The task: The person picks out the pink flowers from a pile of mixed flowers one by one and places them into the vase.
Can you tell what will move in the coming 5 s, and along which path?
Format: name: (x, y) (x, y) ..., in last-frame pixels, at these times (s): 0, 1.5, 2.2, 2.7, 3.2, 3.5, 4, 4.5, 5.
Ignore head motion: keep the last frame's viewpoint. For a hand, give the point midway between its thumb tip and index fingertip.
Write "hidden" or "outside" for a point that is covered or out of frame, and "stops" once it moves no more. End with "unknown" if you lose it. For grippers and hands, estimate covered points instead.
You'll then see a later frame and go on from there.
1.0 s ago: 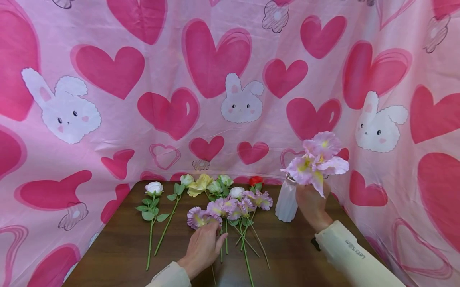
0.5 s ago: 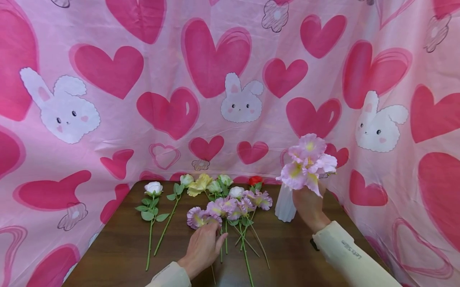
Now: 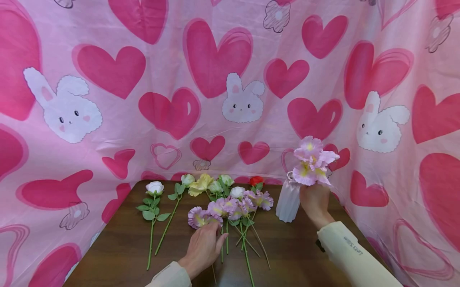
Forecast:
pink-purple iris flower: (313, 162) (322, 169) stops
left hand: (224, 239) (222, 240) (220, 240) (220, 239) (219, 238) (216, 237) (210, 245) (209, 248) (208, 253)
right hand: (307, 172) (304, 186) (296, 199) (288, 203) (283, 211) (280, 218) (276, 229) (273, 235) (274, 236)

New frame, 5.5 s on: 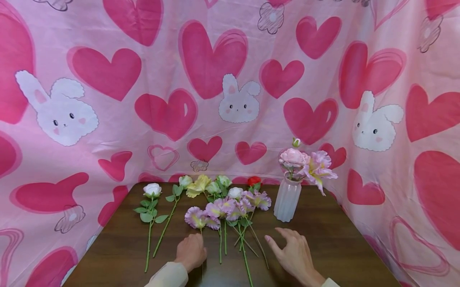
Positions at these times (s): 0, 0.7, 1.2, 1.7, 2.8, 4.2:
pink-purple iris flower: (201, 218) (197, 206) (202, 196) (215, 197) (239, 200) (254, 207)
left hand: (200, 253) (195, 245) (200, 234) (209, 233) (230, 237) (242, 244)
right hand: (272, 236) (270, 238) (270, 238) (270, 239) (264, 239) (250, 233)

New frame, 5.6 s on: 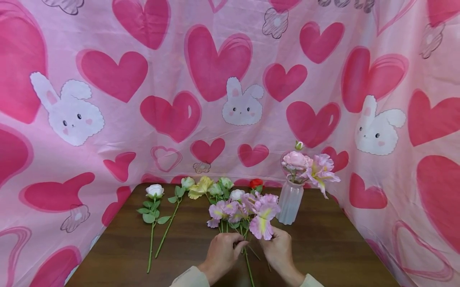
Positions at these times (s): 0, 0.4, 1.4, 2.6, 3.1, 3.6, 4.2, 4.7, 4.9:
pink-purple iris flower: (263, 212) (270, 212) (288, 199) (310, 175) hidden hidden (303, 169) (306, 172) (306, 173)
left hand: (247, 247) (238, 244) (223, 241) (215, 246) stops
right hand: (258, 234) (267, 229) (287, 216) (312, 186) unknown

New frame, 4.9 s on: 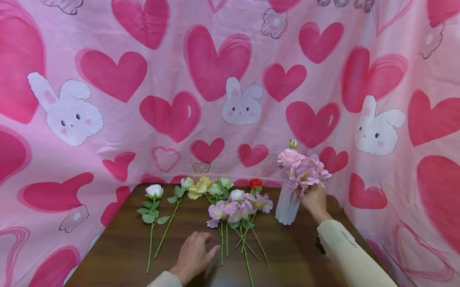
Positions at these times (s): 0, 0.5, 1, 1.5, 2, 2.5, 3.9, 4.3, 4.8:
left hand: (215, 248) (215, 248) (215, 248) (218, 248) (225, 247) (234, 241) (239, 236) (240, 239) (233, 237)
right hand: (302, 185) (305, 188) (297, 203) (287, 214) (280, 229) (279, 238) (279, 242) stops

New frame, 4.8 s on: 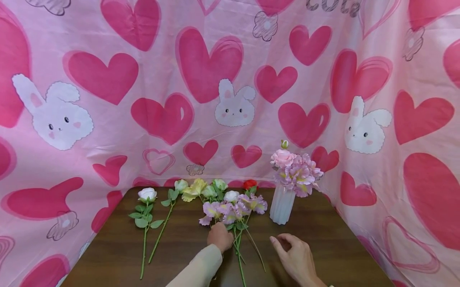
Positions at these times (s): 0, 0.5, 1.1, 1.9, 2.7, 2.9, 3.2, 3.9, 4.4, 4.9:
pink-purple iris flower: (216, 210) (215, 200) (218, 192) (232, 193) (248, 200) (253, 202) (259, 204) (270, 211) (272, 214) (274, 215)
left hand: (228, 238) (221, 233) (221, 229) (227, 230) (239, 237) (243, 238) (247, 240) (253, 247) stops
right hand: (275, 242) (274, 242) (273, 241) (271, 241) (266, 240) (264, 240) (262, 238) (260, 235) stops

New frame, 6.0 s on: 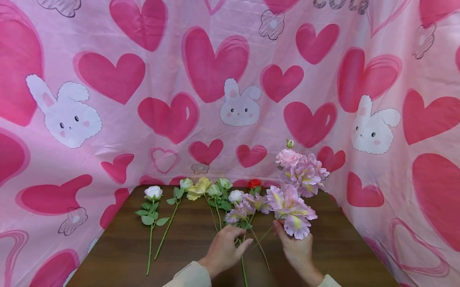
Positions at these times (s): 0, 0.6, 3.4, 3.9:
pink-purple iris flower: (290, 210) (302, 205) hidden (307, 177)
left hand: (250, 242) (234, 242) (214, 249) (214, 249)
right hand: (277, 225) (290, 217) unknown

